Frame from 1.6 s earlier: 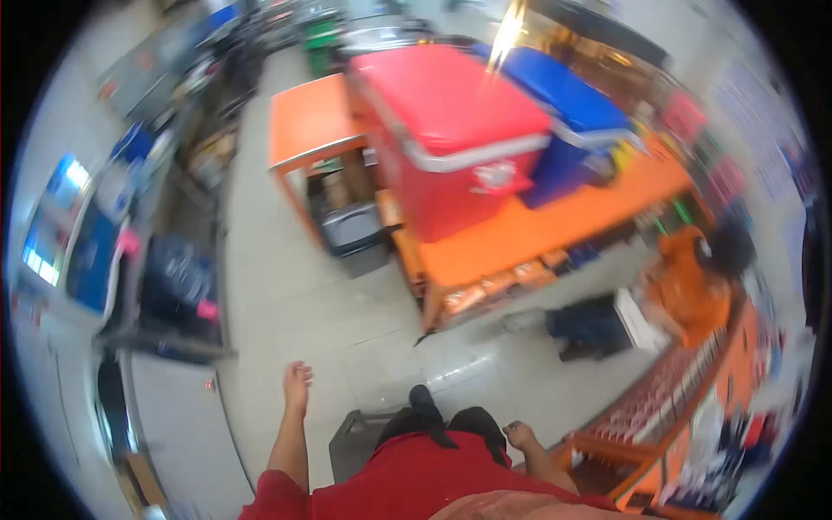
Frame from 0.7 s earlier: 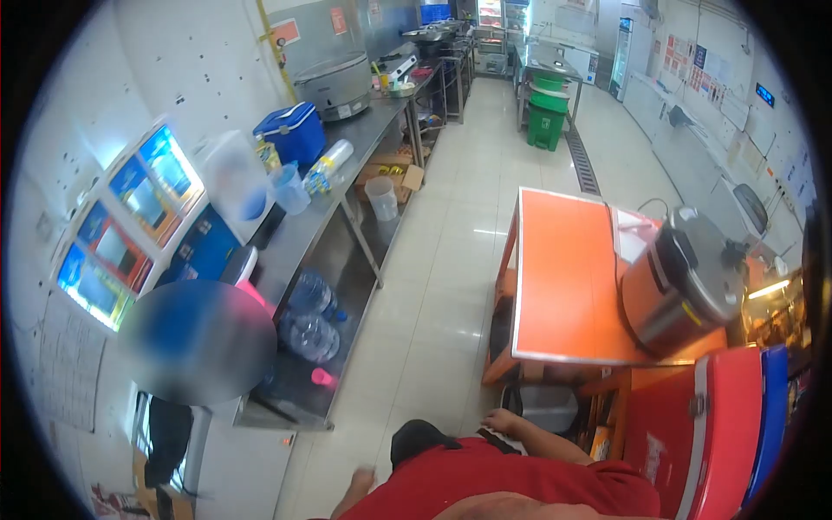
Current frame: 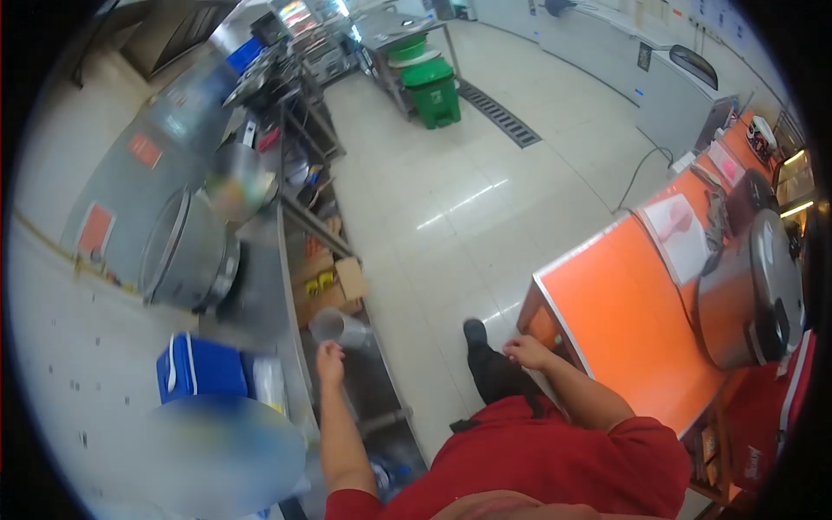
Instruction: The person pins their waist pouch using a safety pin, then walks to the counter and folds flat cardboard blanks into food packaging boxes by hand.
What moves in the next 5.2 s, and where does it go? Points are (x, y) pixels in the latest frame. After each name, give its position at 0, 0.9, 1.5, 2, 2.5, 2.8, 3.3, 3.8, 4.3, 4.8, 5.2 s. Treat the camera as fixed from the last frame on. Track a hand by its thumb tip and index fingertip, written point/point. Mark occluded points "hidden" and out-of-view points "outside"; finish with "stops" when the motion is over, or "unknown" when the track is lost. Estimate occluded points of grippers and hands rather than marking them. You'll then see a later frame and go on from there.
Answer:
left hand: (339, 351)/(339, 346) (440, 85)/(441, 88) (461, 70)/(463, 72) (464, 36)/(464, 38) (453, 20)/(453, 24) (445, 24)/(445, 27) (424, 5)/(424, 6) outside outside outside outside
right hand: (501, 351)/(502, 350) (508, 133)/(509, 137) (520, 86)/(524, 91) (523, 37)/(523, 39) (503, 31)/(505, 33) (476, 1)/(477, 3) (463, 12)/(465, 14) outside outside outside outside

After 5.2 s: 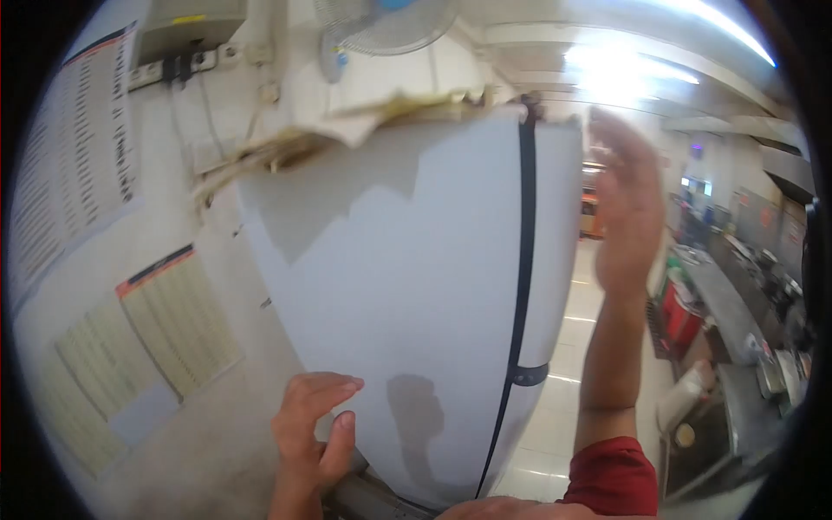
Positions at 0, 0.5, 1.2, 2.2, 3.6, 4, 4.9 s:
gold safety pin: hidden hidden hidden hidden (619, 487) (660, 490) (697, 378)
stack of papers with yellow cover: (345, 134) (306, 110) (333, 116) (333, 122) hidden hidden hidden
left hand: (346, 409)/(349, 385) (388, 141)/(390, 90) (392, 89)/(379, 96) (402, 96)/(387, 101) (618, 482)/(610, 487) (660, 478)/(651, 482) (682, 364)/(682, 367)
right hand: (595, 179)/(600, 131) (547, 132)/(557, 114) (577, 83)/(566, 81) (511, 100)/(532, 104) (619, 490)/(622, 488) (653, 487)/(656, 486) (698, 379)/(696, 379)

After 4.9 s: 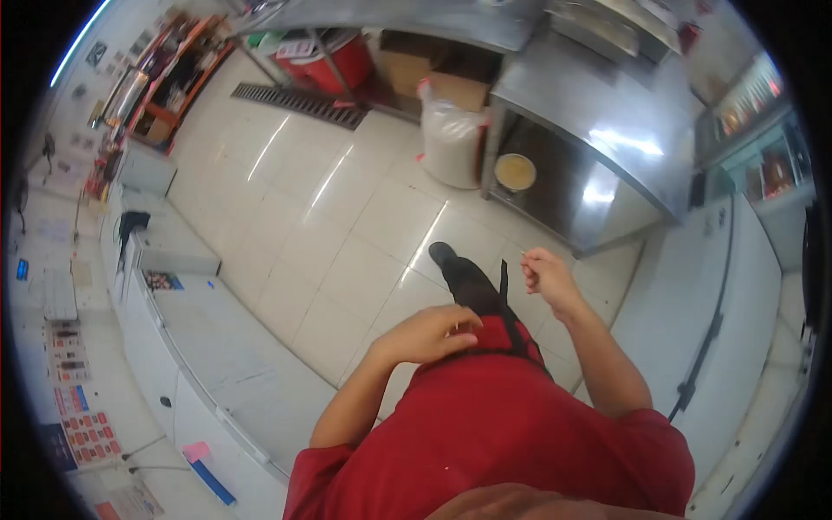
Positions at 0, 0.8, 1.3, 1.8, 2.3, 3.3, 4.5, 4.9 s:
gold safety pin: (525, 255) hidden hidden (188, 79) (177, 66) (184, 49) (184, 41) (187, 39)
left hand: (471, 329)/(476, 319) (297, 98)/(304, 96) (244, 77)/(246, 78) (187, 84)/(186, 84) (169, 88)/(168, 89) (172, 63)/(172, 63) (180, 46)/(181, 44) (180, 46)/(181, 44)
right hand: (529, 256)/(524, 263) (314, 105)/(327, 102) (251, 77)/(257, 74) (191, 73)/(193, 74) (175, 68)/(178, 67) (182, 52)/(183, 49) (182, 42)/(184, 41) (183, 43)/(185, 42)

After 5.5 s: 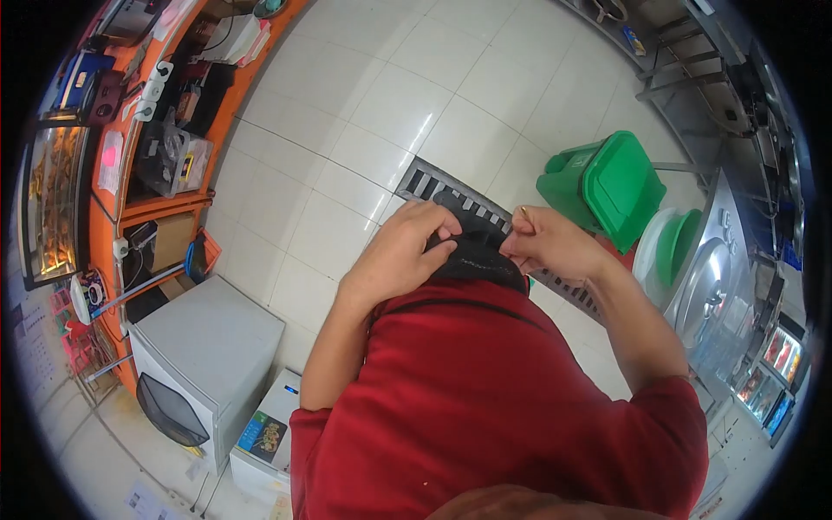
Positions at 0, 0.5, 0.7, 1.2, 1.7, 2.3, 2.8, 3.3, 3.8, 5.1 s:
gold safety pin: (524, 213) (535, 218) (536, 214) (486, 214) (432, 216) (429, 227) (422, 221) (425, 213) (432, 224) (467, 247)
left hand: (448, 244)/(453, 231) (413, 250)/(422, 239) (405, 265)/(407, 256) (416, 264)/(415, 257) (411, 278)/(411, 272) (418, 233)/(422, 235) (412, 227)/(420, 234) (398, 224)/(405, 231) (410, 246)/(409, 243) (446, 268)/(446, 269)
right hand: (506, 255)/(529, 238) (511, 256)/(540, 242) (514, 252)/(540, 238) (498, 184)/(511, 195) (445, 224)/(435, 222) (442, 226)/(439, 224) (439, 226)/(431, 213) (444, 214)/(436, 201) (441, 208)/(439, 206) (484, 259)/(482, 260)

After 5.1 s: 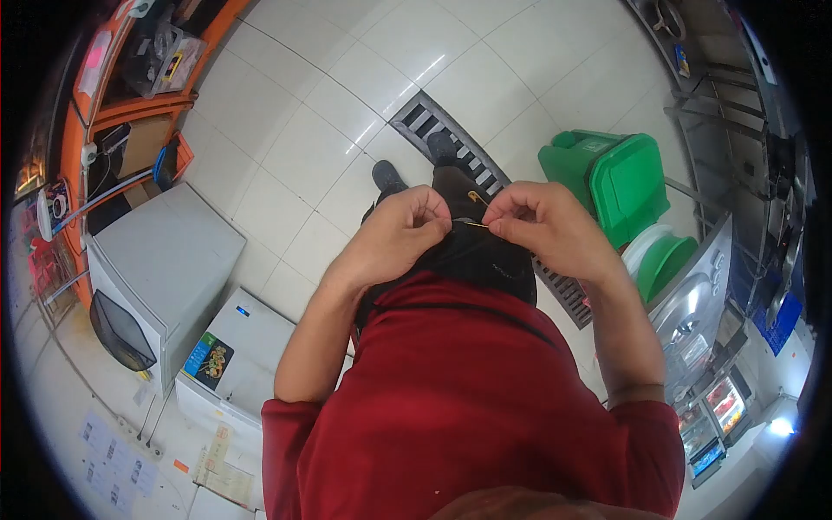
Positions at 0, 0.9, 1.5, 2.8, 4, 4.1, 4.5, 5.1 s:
gold safety pin: (478, 208) (480, 210) (474, 207) (437, 220) (439, 230) (439, 231) (438, 242) (434, 250)
left hand: (445, 225)/(446, 227) (451, 222)/(450, 217) (455, 218)/(449, 199) (407, 237)/(404, 231) (405, 248)/(400, 247) (406, 250)/(402, 249) (406, 256)/(403, 252) (407, 269)/(405, 264)
right hand: (496, 229)/(493, 228) (499, 231)/(496, 228) (495, 226)/(496, 218) (459, 234)/(460, 223) (453, 241)/(458, 235) (453, 243)/(458, 238) (455, 252)/(457, 244) (453, 259)/(455, 253)

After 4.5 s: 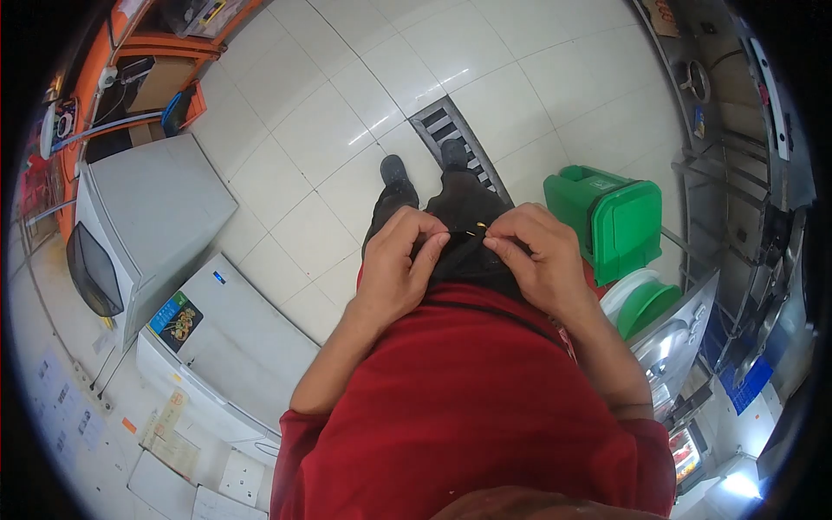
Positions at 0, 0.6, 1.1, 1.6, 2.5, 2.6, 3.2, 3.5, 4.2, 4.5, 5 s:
gold safety pin: (480, 229) (474, 235) (472, 242) (468, 240) (461, 204) (457, 206) (468, 217) (465, 209) (463, 208) (457, 221) (457, 227)
left hand: (440, 238)/(439, 233) (440, 250)/(444, 243) (441, 259)/(442, 250) (442, 256)/(441, 253) (438, 276)/(456, 232) (439, 279)/(457, 231) (445, 288)/(465, 237) (444, 291)/(464, 239) (446, 297)/(462, 241) stops
right hand: (494, 242)/(499, 234) (491, 248)/(495, 242) (487, 254)/(491, 247) (484, 253)/(488, 246) (477, 222)/(473, 207) (478, 219)/(472, 203) (475, 232)/(477, 216) (479, 223)/(488, 208) (476, 225)/(473, 215) stops

